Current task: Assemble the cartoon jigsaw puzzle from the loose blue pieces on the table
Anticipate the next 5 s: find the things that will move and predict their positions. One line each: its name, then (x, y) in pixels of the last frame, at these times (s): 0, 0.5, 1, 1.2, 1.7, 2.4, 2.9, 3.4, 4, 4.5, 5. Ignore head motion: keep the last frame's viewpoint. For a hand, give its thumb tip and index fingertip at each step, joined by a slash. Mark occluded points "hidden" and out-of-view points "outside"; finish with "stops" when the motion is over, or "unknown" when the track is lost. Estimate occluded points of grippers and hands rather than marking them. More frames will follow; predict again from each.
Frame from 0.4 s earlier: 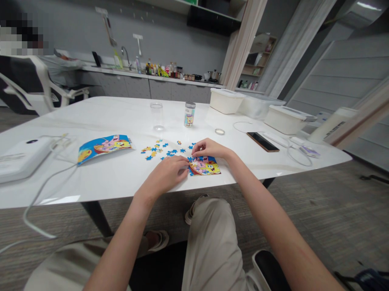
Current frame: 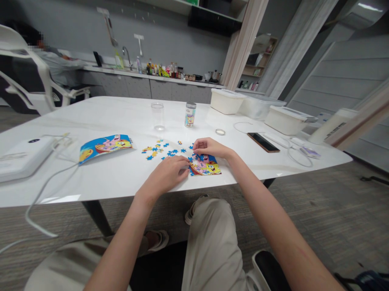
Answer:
small blue jigsaw piece: (194, 152) (193, 149) (193, 149) (194, 149) (192, 151) (193, 151) (191, 156) (191, 158) (193, 149) (200, 145) (199, 146)
left hand: (187, 169)/(192, 168) (188, 169)/(192, 167) (188, 169)/(192, 168) (188, 169)/(192, 168) (188, 171)/(192, 168) (187, 171)/(192, 168) (187, 171)/(192, 169) (188, 170)/(192, 169) (188, 171)/(192, 168) (174, 159)/(176, 158) (177, 160)/(178, 160)
right hand: (194, 154)/(192, 152) (194, 151)/(190, 148) (194, 153)/(191, 151) (195, 154)/(192, 150) (193, 154)/(192, 150) (194, 156)/(192, 151) (193, 159)/(191, 156) (195, 158)/(192, 159) (194, 152)/(194, 148) (203, 146)/(200, 145) (201, 146)/(199, 145)

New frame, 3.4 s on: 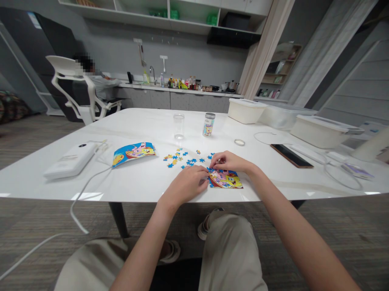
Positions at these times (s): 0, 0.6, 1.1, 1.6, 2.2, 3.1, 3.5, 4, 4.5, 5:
small blue jigsaw piece: (210, 168) (213, 159) (222, 154) (226, 157) (221, 157) stops
small blue jigsaw piece: hidden hidden hidden hidden (199, 167) (207, 164) (207, 162) (209, 164) (212, 170) (211, 170)
left hand: (207, 180)/(212, 179) (207, 181)/(211, 179) (194, 167)/(195, 167) (196, 169)/(197, 169) (197, 169)/(197, 170) (202, 166)/(202, 165) (203, 166)/(203, 164) (200, 167)/(201, 169) (206, 176)/(209, 178) (206, 177)/(209, 177)
right hand: (214, 168)/(210, 169) (214, 161)/(213, 158) (222, 155)/(218, 155) (220, 156)/(218, 155) (221, 153)/(218, 154) (210, 168)/(208, 166) (208, 167)/(206, 165) (212, 166)/(207, 166) (215, 170)/(211, 170) (216, 169)/(212, 168)

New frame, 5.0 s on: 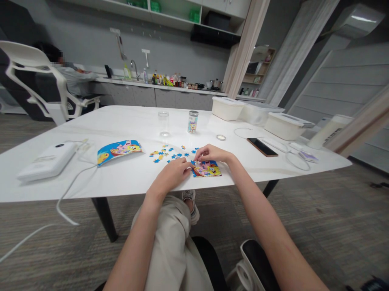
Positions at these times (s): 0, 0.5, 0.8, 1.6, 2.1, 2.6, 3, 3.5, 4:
small blue jigsaw piece: (197, 149) (197, 149) (197, 149) (197, 149) (197, 149) (197, 149) (197, 149) (202, 149) (196, 157)
right hand: (199, 162)/(195, 161) (198, 163)/(195, 158) (198, 165)/(197, 160) (195, 167)/(195, 163) (199, 156)/(195, 158) (201, 170)/(194, 169) (214, 157)/(208, 154) (202, 153)/(204, 151) (198, 156)/(197, 157)

